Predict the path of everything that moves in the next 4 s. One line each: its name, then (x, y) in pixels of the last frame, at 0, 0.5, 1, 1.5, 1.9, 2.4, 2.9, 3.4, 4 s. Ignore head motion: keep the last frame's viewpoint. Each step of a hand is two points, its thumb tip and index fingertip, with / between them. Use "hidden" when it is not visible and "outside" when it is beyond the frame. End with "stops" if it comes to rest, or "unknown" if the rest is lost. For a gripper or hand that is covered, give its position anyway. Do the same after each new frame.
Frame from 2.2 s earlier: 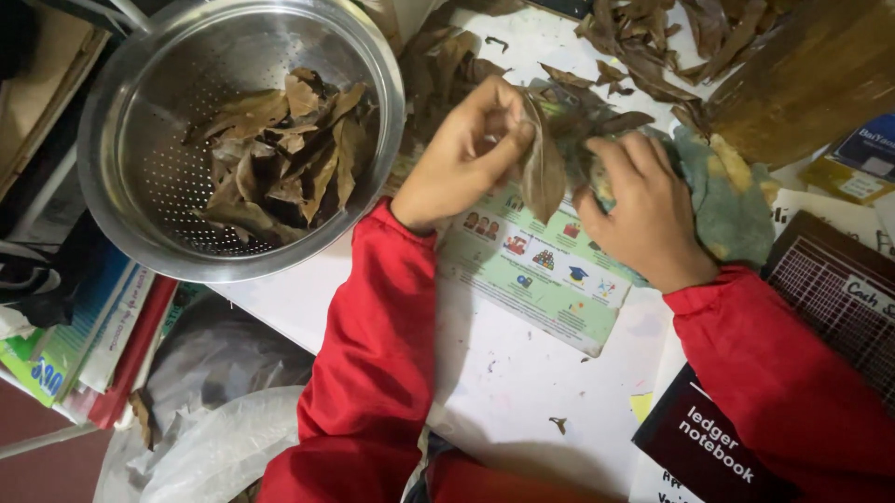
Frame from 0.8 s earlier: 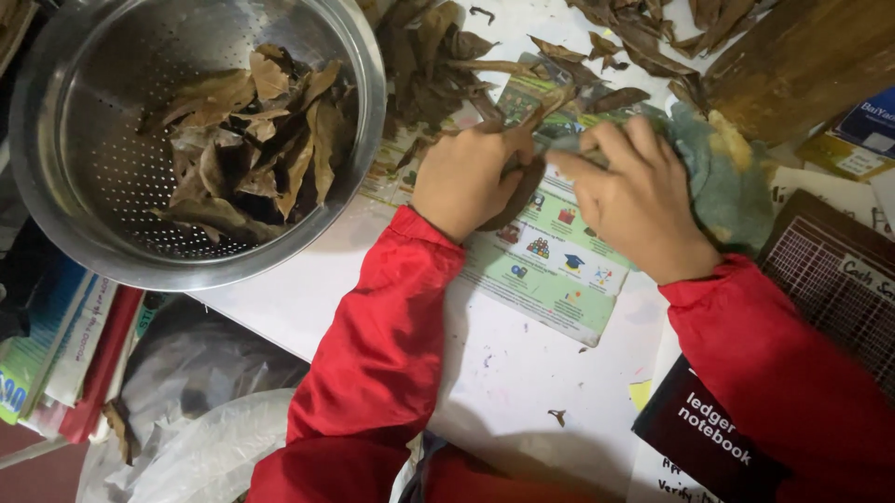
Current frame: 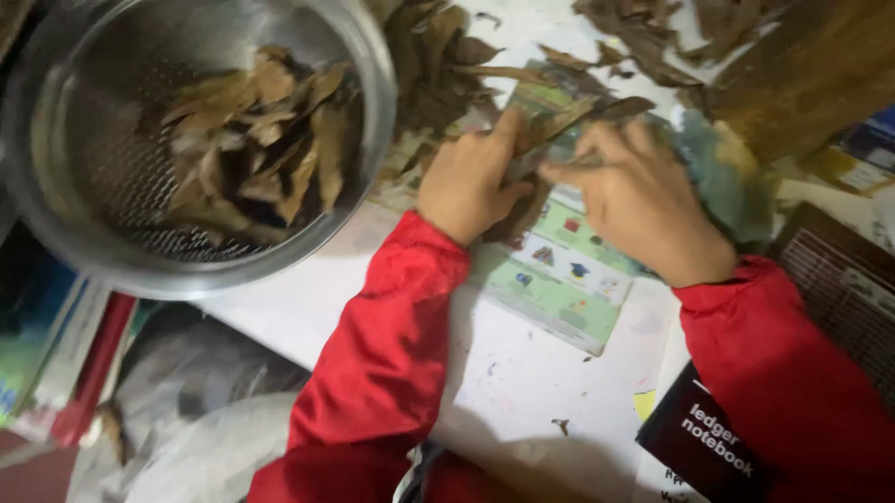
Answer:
broad dried brown leaf: (524, 203) (529, 199) (559, 205) (550, 179) (550, 183) (547, 183) (551, 169) (549, 166) (550, 180)
blue-green and yellow cloth: (716, 179) (715, 175) (705, 209) (699, 200) (706, 193) (713, 181) (707, 181) (701, 188) (721, 177)
left hand: (526, 194)/(514, 132) (531, 185)/(520, 173) (558, 202)/(553, 190) (550, 235)/(575, 141) (554, 240)/(573, 131) (556, 244)/(571, 127) (551, 239)/(572, 115) (552, 244)/(574, 116) (556, 247)/(573, 100)
right hand: (589, 188)/(554, 182) (587, 190)/(557, 181) (606, 269)/(558, 246) (611, 226)/(543, 213) (604, 178)/(566, 159) (600, 181)/(544, 163) (598, 205)/(546, 207) (580, 238)/(543, 232) (599, 167)/(552, 151)

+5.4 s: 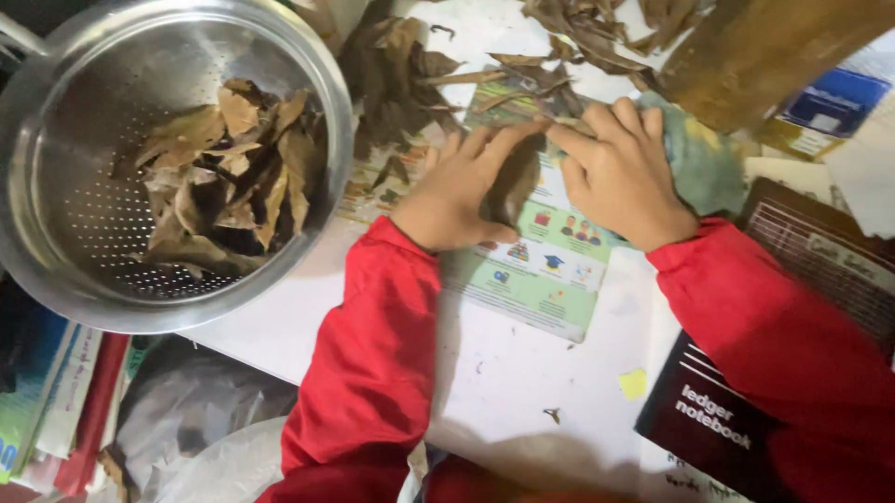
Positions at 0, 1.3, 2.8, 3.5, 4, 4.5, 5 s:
broad dried brown leaf: (515, 179) (507, 191) (521, 211) (520, 218) (527, 188) (525, 205) (529, 196)
blue-green and yellow cloth: (692, 161) (674, 159) (654, 161) (657, 167) (652, 177) (663, 173) (676, 188)
left hand: (515, 245)/(539, 121) (502, 210)/(510, 163) (510, 257)/(533, 179) (503, 267)/(534, 170) (500, 264)/(529, 166) (503, 265)/(523, 148) (503, 260)/(531, 174)
right hand: (574, 154)/(546, 134) (536, 190)/(513, 166) (538, 199)/(511, 190) (542, 221)/(500, 210) (600, 235)/(505, 229) (590, 208)/(517, 175) (592, 167)/(541, 137)

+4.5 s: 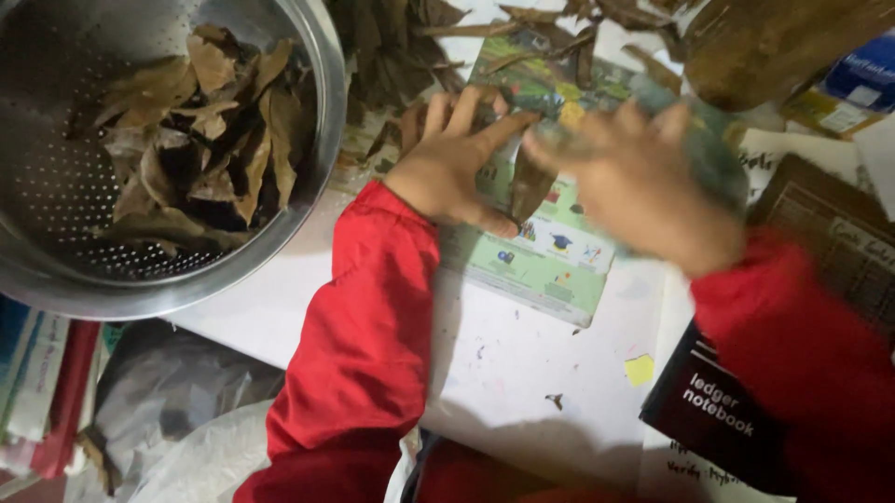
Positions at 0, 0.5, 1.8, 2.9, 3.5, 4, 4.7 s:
broad dried brown leaf: (531, 179) (537, 169) (534, 170) (176, 130) (262, 134) stops
small dried brown leaf: hidden hidden hidden hidden hidden (582, 126) (590, 152)
blue-green and yellow cloth: (688, 147) (704, 163) (678, 185) (706, 200) (728, 209) stops
left hand: (509, 244)/(535, 115) (510, 239)/(543, 145) (513, 242)/(541, 135) (152, 134)/(137, 105) (468, 43)/(493, 28) (584, 147)/(580, 131) (595, 187)/(585, 173)
right hand: (605, 183)/(526, 146) (610, 138)/(556, 103) (611, 163)/(553, 130) (587, 162)/(552, 119) (586, 164)/(555, 118) (579, 134)/(585, 107) (592, 150)/(619, 148)

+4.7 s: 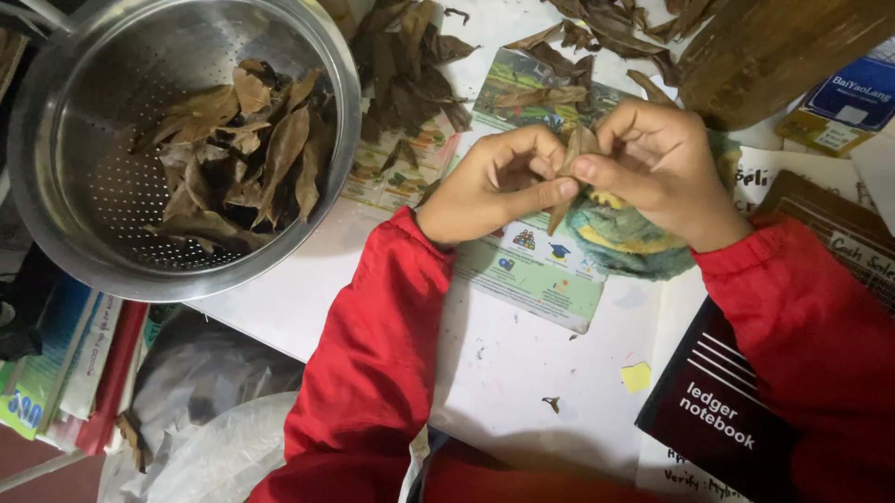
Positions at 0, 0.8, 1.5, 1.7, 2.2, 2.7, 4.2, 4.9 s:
small dried brown leaf: (572, 165) (567, 160) (537, 178) (525, 173) (512, 176) (514, 181) (520, 183) (524, 187)
blue-green and yellow cloth: (643, 217) (643, 217) (643, 217) (643, 217) (643, 217) (636, 165) (621, 164) (624, 161)
left hand: (573, 194)/(565, 183) (558, 200)/(569, 156) (538, 189)/(520, 173) (532, 181)/(503, 174) (514, 189)/(479, 149) (510, 196)/(510, 153) (515, 241)/(539, 167) (520, 241)/(538, 150)
right hand: (578, 164)/(602, 162) (566, 169)/(578, 155) (541, 177)/(551, 165) (529, 201)/(530, 171) (523, 190)/(542, 197) (539, 177)/(556, 156) (563, 227)/(515, 215) (570, 210)/(513, 205)

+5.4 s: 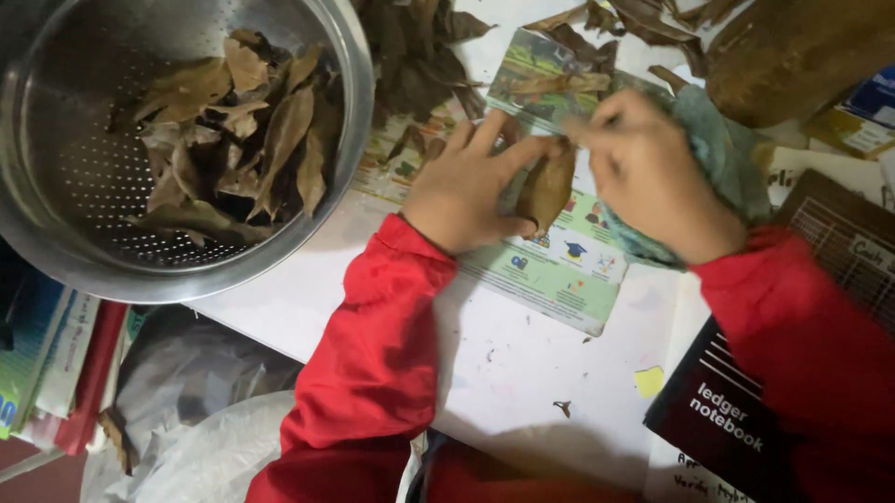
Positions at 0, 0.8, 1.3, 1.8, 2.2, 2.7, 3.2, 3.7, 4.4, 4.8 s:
small dried brown leaf: (548, 187) (536, 213) (541, 208) (542, 187) (547, 192) (544, 201) (544, 193) (530, 182) (544, 182) (553, 212)
blue-green and yellow cloth: (706, 161) (683, 167) (689, 166) (677, 167) (663, 172) (692, 153) (702, 139) (711, 156) (711, 156) (722, 151)
left hand: (529, 236)/(551, 150) (523, 249)/(560, 163) (528, 264)/(559, 175) (527, 267)/(556, 175) (539, 218)/(553, 174) (533, 233)/(550, 177) (527, 235)/(548, 163) (522, 221)/(565, 140) (550, 183)/(554, 194) (542, 219)/(569, 173)
right hand: (602, 153)/(563, 123) (573, 210)/(528, 193) (583, 206)/(546, 191) (567, 235)/(540, 220) (606, 284)/(561, 286) (597, 206)/(561, 186) (631, 176)/(592, 151) (549, 197)/(553, 167) (559, 176)/(561, 184) (626, 188)/(609, 151)

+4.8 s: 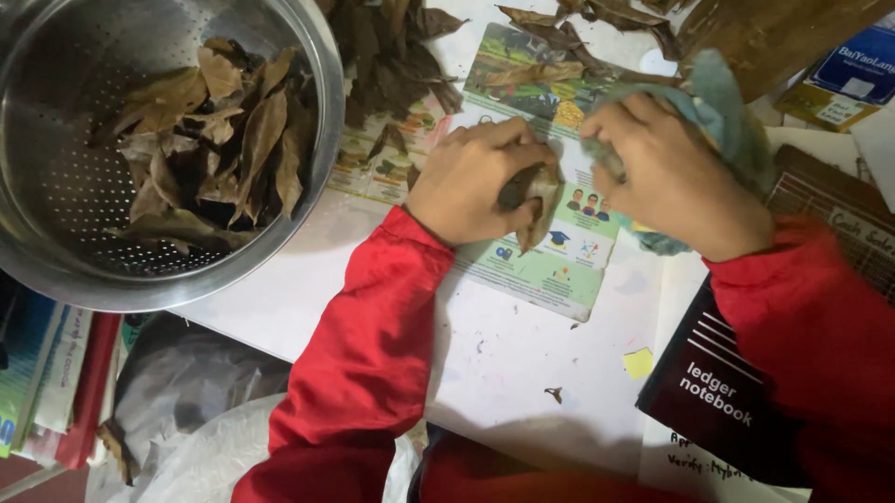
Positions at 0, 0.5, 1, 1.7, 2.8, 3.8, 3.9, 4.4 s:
blue-green and yellow cloth: (699, 129) (674, 140) (680, 137) (666, 141) (691, 126) (666, 133) (662, 132) (671, 140)
left hand: (528, 208)/(552, 160) (537, 224)/(543, 155) (537, 227)/(550, 144) (539, 227)/(553, 138) (536, 216)/(532, 156) (532, 244)/(540, 159) (529, 250)/(546, 169) (524, 250)/(538, 178)
right hand: (610, 172)/(591, 136) (566, 205)/(529, 190) (630, 208)/(530, 165) (614, 205)/(524, 182) (621, 184)/(548, 156) (597, 202)/(539, 177) (582, 198)/(529, 191) (593, 217)/(536, 204)

